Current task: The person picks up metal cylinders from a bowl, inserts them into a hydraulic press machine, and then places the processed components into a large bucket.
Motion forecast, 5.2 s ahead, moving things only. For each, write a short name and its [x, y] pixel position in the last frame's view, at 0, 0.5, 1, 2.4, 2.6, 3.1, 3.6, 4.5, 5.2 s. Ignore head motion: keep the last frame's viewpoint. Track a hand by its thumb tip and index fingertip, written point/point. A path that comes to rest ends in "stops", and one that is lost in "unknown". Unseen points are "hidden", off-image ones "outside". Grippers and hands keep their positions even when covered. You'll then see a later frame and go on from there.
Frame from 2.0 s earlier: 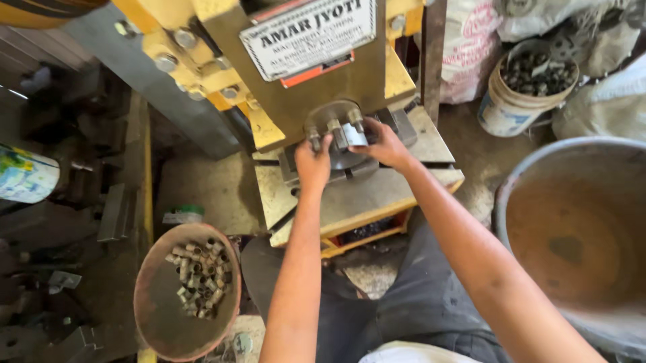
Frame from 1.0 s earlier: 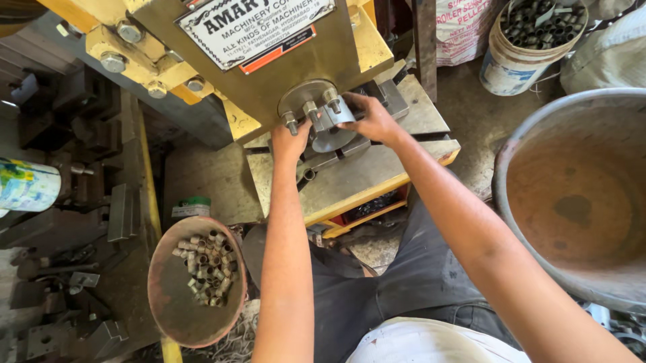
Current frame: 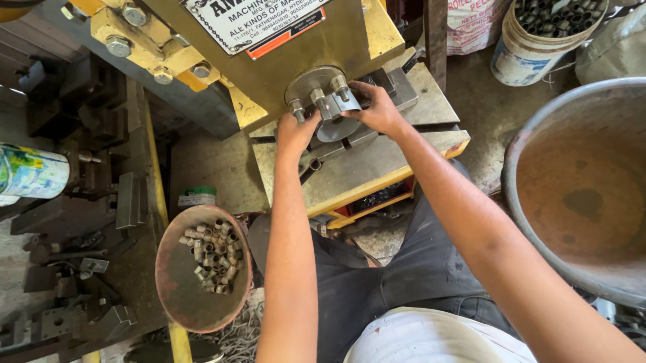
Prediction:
perforated steel sleeve: [336, 113] [335, 111] [342, 114] [337, 243] [341, 235] [346, 141] [335, 126] [339, 123] [338, 121]
small metal cylinder: hidden [302, 125] [307, 126] [309, 249] [312, 239] [379, 134] hidden hidden hidden
left hand: [324, 109]/[316, 106] [326, 129]/[299, 109] [330, 132]/[314, 112] [244, 267]/[232, 265] [245, 276]/[235, 266] [242, 285]/[228, 280] [301, 156]/[286, 142] [317, 113]/[309, 120] [320, 112]/[313, 115]
right hand: [343, 116]/[348, 84] [344, 114]/[349, 82] [349, 115]/[354, 90] [355, 255]/[348, 219] [357, 249]/[355, 212] [362, 157]/[370, 117] [347, 133]/[348, 102] [347, 127]/[351, 94] [340, 128]/[350, 93]

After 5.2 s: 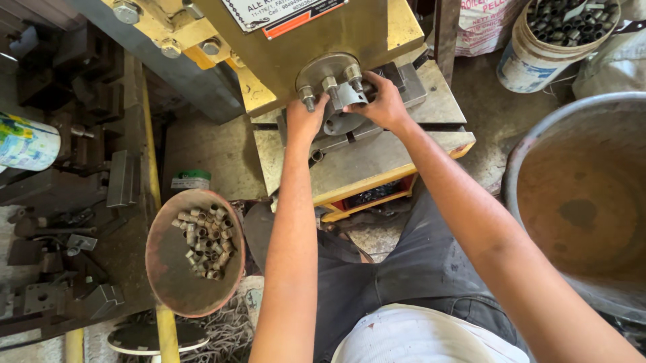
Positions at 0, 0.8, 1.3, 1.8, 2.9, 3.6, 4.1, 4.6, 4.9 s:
perforated steel sleeve: [343, 105] [343, 106] [344, 106] [344, 107] outside hidden hidden hidden hidden
perforated steel sleeve: hidden hidden [583, 253] [583, 253] [583, 253] [583, 253] [583, 253] [563, 228] [392, 215]
left hand: [326, 94]/[319, 98] [340, 124]/[312, 97] [339, 123]/[314, 100] [338, 123]/[312, 101] [477, 256]/[488, 220] [431, 262]/[440, 242] [383, 248]/[385, 227] [413, 265]/[409, 231] [401, 240]/[364, 201]
right hand: [345, 111]/[357, 78] [348, 112]/[361, 76] [349, 109]/[360, 82] [350, 110]/[360, 83] outside outside [561, 261]/[557, 238] [565, 247]/[570, 243] [400, 255]/[395, 238]

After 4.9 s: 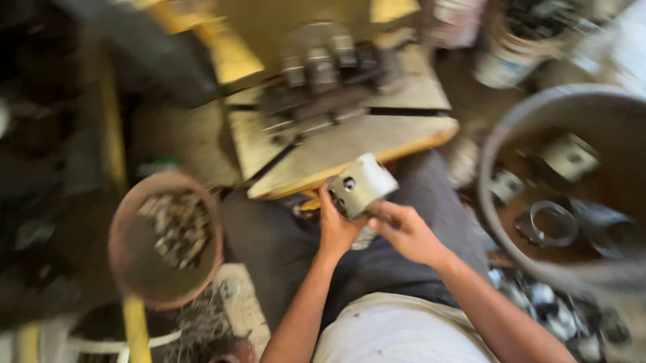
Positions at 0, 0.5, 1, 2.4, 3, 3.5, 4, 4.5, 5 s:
perforated steel sleeve: [361, 187] [343, 209] [344, 154] [319, 92] [317, 91] [318, 90] [315, 90] [317, 92] [314, 98]
left hand: [371, 210]/[334, 175] [318, 249]/[295, 200] [211, 251]/[206, 247] [296, 80]/[283, 78] [296, 81]/[281, 77] [298, 81]/[280, 73] [311, 107]/[283, 82] [310, 105]/[286, 83] [301, 117]/[269, 86]
right hand: [371, 224]/[365, 209] [354, 220]/[351, 179] [358, 164]/[358, 123] [325, 94]/[327, 59] [323, 90]/[328, 61] [321, 94]/[327, 64] [321, 94]/[327, 65] [322, 94]/[328, 67] [324, 116]/[335, 60]

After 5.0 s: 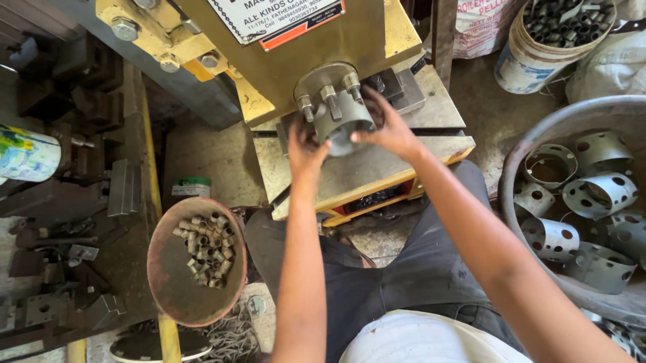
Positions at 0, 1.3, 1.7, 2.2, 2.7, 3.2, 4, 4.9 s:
perforated steel sleeve: [343, 123] [354, 134] [349, 129] [346, 124] [347, 122] [348, 122] [347, 123] [364, 123]
small metal cylinder: hidden hidden hidden [302, 132] hidden hidden [312, 135] [323, 140]
left hand: [330, 141]/[301, 112] [228, 260]/[224, 251] [239, 254]/[226, 252] [317, 128]/[294, 118] [330, 112]/[317, 113] [332, 116]/[321, 112] [338, 139]/[308, 120] [349, 150]/[317, 121]
right hand: [353, 141]/[365, 87] [365, 146]/[373, 106] [358, 134]/[363, 99] [353, 130]/[356, 103] [352, 128]/[354, 97] [350, 127]/[357, 99] [352, 124]/[360, 99] [371, 147]/[380, 118]

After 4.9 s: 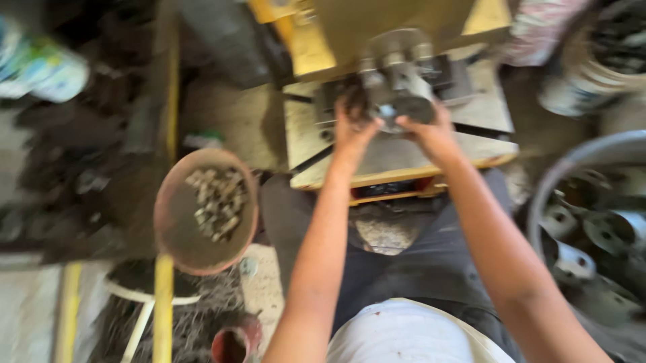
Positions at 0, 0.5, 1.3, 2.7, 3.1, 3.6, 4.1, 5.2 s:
perforated steel sleeve: [401, 96] [390, 145] [382, 98] [385, 92] [386, 91] [386, 90] [385, 91] [383, 173]
small metal cylinder: hidden hidden [304, 134] hidden [348, 90] [346, 94] [346, 95] [358, 162]
left hand: [381, 119]/[354, 85] [241, 212]/[227, 203] [309, 129]/[300, 114] [372, 80]/[361, 73] [375, 92]/[350, 73] [371, 104]/[343, 78] [371, 104]/[355, 78] [249, 192]/[234, 184]
right hand: [401, 123]/[414, 97] [396, 159]/[410, 129] [391, 104]/[401, 72] [388, 97]/[404, 64] [390, 96]/[406, 63] [391, 95]/[404, 66] [391, 96]/[400, 71] [390, 189]/[396, 159]

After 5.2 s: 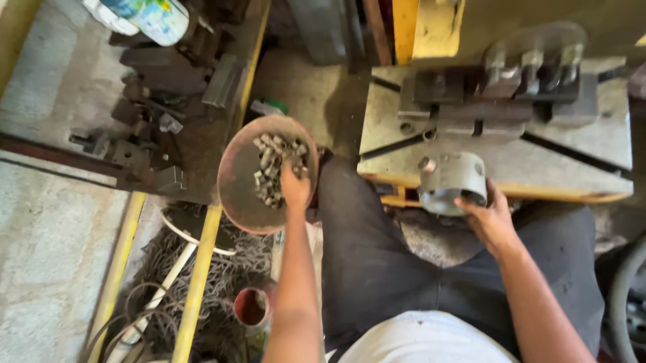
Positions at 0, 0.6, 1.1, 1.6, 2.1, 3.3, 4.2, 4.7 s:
perforated steel sleeve: [453, 184] [473, 178] [483, 97] [495, 103] [506, 106] [486, 102] [482, 101] [484, 121]
small metal cylinder: [428, 165] [508, 194] hidden hidden hidden hidden hidden hidden
small metal cylinder: hidden [299, 170] [410, 112] [455, 87] hidden hidden [446, 96] [445, 118]
left hand: [306, 167]/[294, 156] [312, 166]/[299, 162] [414, 117]/[407, 96] [484, 81]/[473, 84] [502, 83]/[477, 85] [479, 86]/[471, 76] [473, 111]/[459, 85] [471, 135]/[445, 86]
right hand: [456, 202]/[471, 172] [475, 204]/[502, 175] [493, 110]/[514, 79] [499, 114]/[525, 83] [502, 113]/[522, 88] [489, 108]/[518, 82] [488, 106]/[514, 84] [503, 128]/[520, 97]

